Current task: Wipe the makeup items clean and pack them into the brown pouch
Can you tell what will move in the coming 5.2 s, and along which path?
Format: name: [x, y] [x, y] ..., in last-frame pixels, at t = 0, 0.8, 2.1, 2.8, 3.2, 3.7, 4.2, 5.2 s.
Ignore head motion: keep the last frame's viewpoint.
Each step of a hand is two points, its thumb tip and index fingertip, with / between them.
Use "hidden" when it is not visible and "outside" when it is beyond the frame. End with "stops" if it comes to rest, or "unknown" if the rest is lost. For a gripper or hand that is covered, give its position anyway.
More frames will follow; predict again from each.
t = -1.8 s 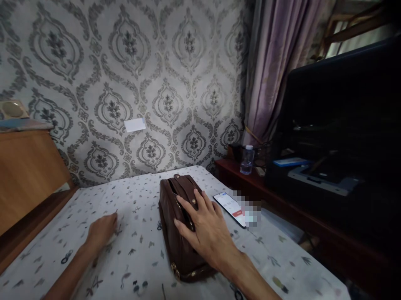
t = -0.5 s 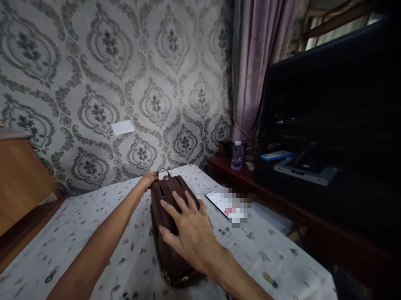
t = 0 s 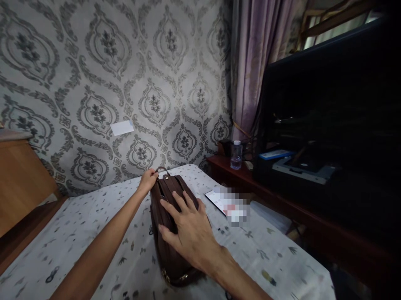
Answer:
left hand: [159, 172]/[157, 176] [173, 166]/[170, 170] [159, 173]/[158, 177] [166, 171]/[167, 172] [175, 170]/[173, 174] [175, 166]/[173, 173] [164, 174]/[161, 177] [160, 181]/[161, 181]
right hand: [159, 225]/[161, 199] [160, 236]/[166, 202] [162, 233]/[164, 205] [162, 231]/[166, 202] [162, 236]/[171, 205] [161, 236]/[171, 204] [163, 235]/[171, 202] [164, 234]/[173, 203]

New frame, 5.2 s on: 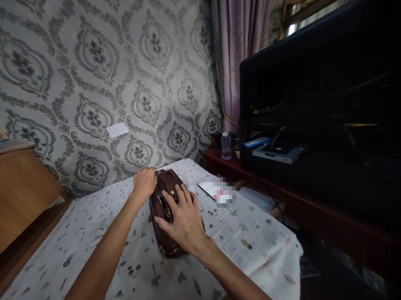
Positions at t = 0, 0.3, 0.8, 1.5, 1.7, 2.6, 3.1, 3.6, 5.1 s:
left hand: [154, 174]/[155, 174] [168, 170]/[168, 173] [169, 169]/[166, 176] [169, 169]/[166, 173] [170, 169]/[167, 173] [153, 168]/[152, 175] [153, 171]/[151, 180] [154, 172]/[152, 181] [153, 170]/[154, 177]
right hand: [158, 216]/[164, 191] [169, 212]/[174, 192] [168, 210]/[172, 190] [163, 207]/[167, 190] [165, 204]/[169, 186] [165, 204]/[164, 189] [164, 204]/[160, 193] [165, 204]/[161, 192] [161, 193]/[160, 190]

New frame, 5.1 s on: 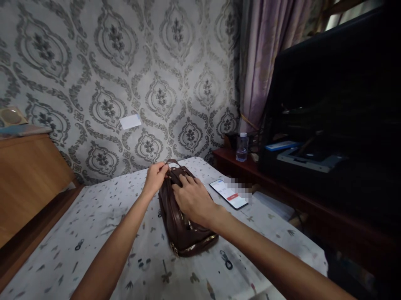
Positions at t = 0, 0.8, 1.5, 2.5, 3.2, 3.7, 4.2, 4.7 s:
left hand: [168, 165]/[168, 173] [172, 171]/[169, 180] [187, 165]/[183, 169] [174, 175]/[171, 181] [176, 178]/[170, 186] [180, 182]/[179, 181] [191, 172]/[188, 176] [200, 184]/[194, 188]
right hand: [178, 190]/[175, 187] [181, 212]/[177, 193] [184, 219]/[187, 197] [184, 216]/[178, 199] [189, 217]/[178, 199] [193, 226]/[186, 200] [200, 224]/[189, 204] [199, 221]/[188, 203]

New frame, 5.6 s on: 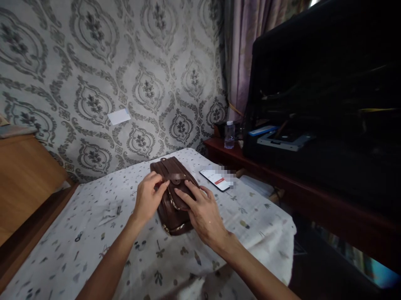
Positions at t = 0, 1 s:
left hand: [168, 181]/[161, 191] [185, 178]/[186, 176]
right hand: [191, 202]/[175, 190] [194, 209]/[184, 194]

